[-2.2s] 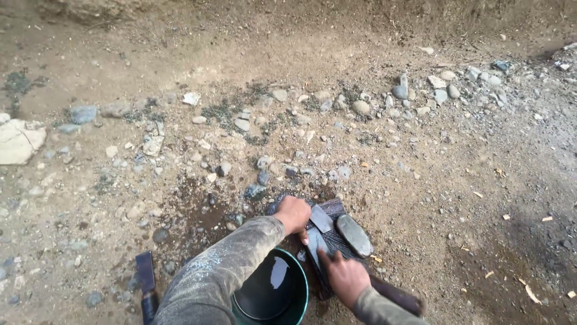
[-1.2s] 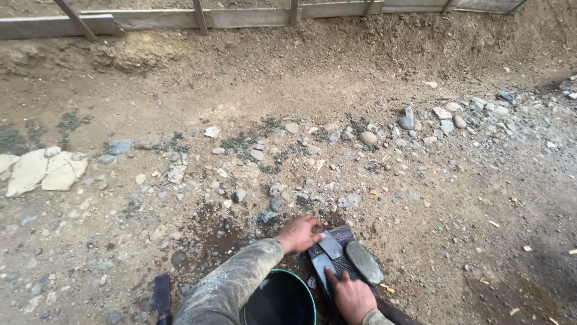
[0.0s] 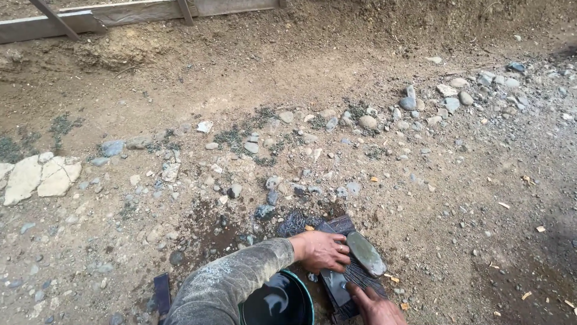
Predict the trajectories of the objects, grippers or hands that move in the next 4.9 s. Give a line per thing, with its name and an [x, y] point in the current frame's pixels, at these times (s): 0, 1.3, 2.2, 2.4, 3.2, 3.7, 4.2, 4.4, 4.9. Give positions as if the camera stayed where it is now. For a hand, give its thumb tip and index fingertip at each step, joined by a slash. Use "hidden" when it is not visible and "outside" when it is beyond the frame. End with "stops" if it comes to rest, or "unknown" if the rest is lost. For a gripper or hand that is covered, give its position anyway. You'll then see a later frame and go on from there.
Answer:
chisel with dark brown wooden handle: hidden [395, 320] outside outside [418, 324] [402, 322] outside outside outside
left hand: [317, 277]/[341, 272] [319, 292]/[343, 280] [315, 284]/[336, 277] [318, 281]/[331, 273] [328, 258]/[322, 258] [323, 271]/[318, 272] [322, 287]/[316, 288] stops
right hand: [357, 303]/[350, 287] [340, 324]/[336, 295] outside/[345, 296] outside/[367, 304] [365, 308]/[345, 286] [370, 321]/[346, 293] outside/[348, 318] outside/[344, 308] outside/[348, 317]

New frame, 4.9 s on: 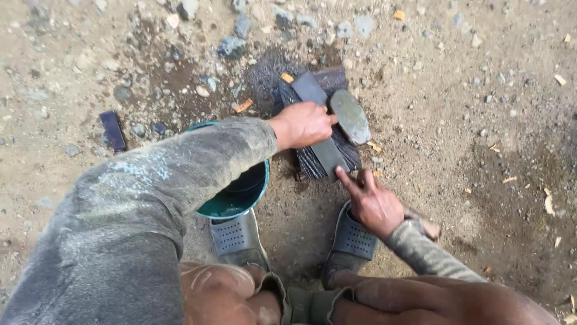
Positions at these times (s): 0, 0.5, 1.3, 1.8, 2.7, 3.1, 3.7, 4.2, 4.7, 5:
chisel with dark brown wooden handle: [393, 206] [387, 194] [395, 207] [391, 197] [396, 204] [406, 212] [401, 211] [398, 196] [401, 195] [404, 188]
left hand: [315, 131]/[310, 130] [314, 130]/[308, 131] [315, 132]/[307, 133] [316, 134]/[310, 133] [320, 132]/[316, 132] [322, 134]/[316, 135] [326, 138]/[320, 139] [333, 133]/[324, 134] [323, 115]/[323, 111] [286, 50]/[280, 45]
right hand: [358, 193]/[338, 164] [355, 185]/[337, 159] [359, 196]/[338, 169] [361, 192]/[339, 161] [344, 183]/[333, 167] [360, 191]/[333, 170] [356, 190]/[332, 170] [353, 177]/[329, 157] [356, 178]/[334, 157] [362, 173]/[336, 152]

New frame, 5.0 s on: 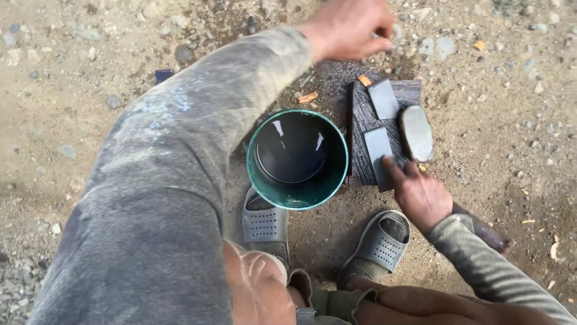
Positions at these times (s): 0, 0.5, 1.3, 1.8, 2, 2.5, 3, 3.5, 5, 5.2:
chisel with dark brown wooden handle: [449, 208] [450, 217] [444, 192] [448, 205] [442, 189] [446, 203] [442, 185] [445, 207] [426, 186] [427, 189]
left hand: [389, 47]/[380, 39] [320, 37]/[316, 16] [301, 34]/[290, 9] [298, 37]/[283, 12] [299, 41]/[281, 15] [297, 42]/[277, 15] [288, 39]/[266, 13] [285, 35]/[262, 10] [284, 31]/[257, 8] [288, 30]/[267, 4]
right hand: [407, 184]/[385, 158] [406, 192]/[384, 165] [403, 176]/[388, 145] [402, 180]/[383, 152] [398, 169]/[384, 140] [403, 178]/[382, 153] [401, 166]/[386, 138] [404, 176]/[385, 150] [398, 161]/[391, 137] [398, 166]/[392, 145]

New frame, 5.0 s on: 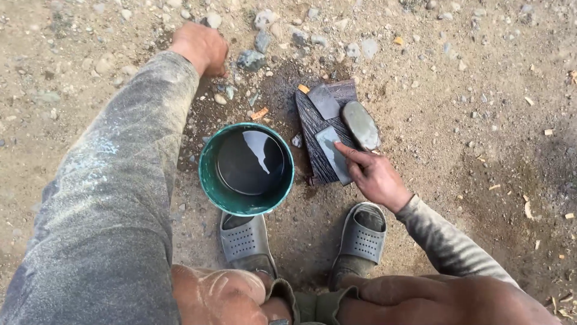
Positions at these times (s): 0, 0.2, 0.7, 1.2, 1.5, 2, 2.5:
chisel with dark brown wooden handle: [379, 181] [381, 184] [377, 191] [382, 205] [374, 207] [368, 200] [360, 197]
left hand: [226, 75]/[199, 61] [228, 74]/[206, 57] [280, 97]/[272, 79] [330, 139]/[324, 136] [327, 141]/[324, 137] [321, 142]/[321, 138] [331, 140]/[337, 124]
right hand: [348, 164]/[337, 144] [351, 169]/[340, 151] [348, 173]/[341, 156] [367, 167]/[365, 148] [373, 167]/[366, 145] [367, 181]/[361, 166] [357, 182]/[351, 173]

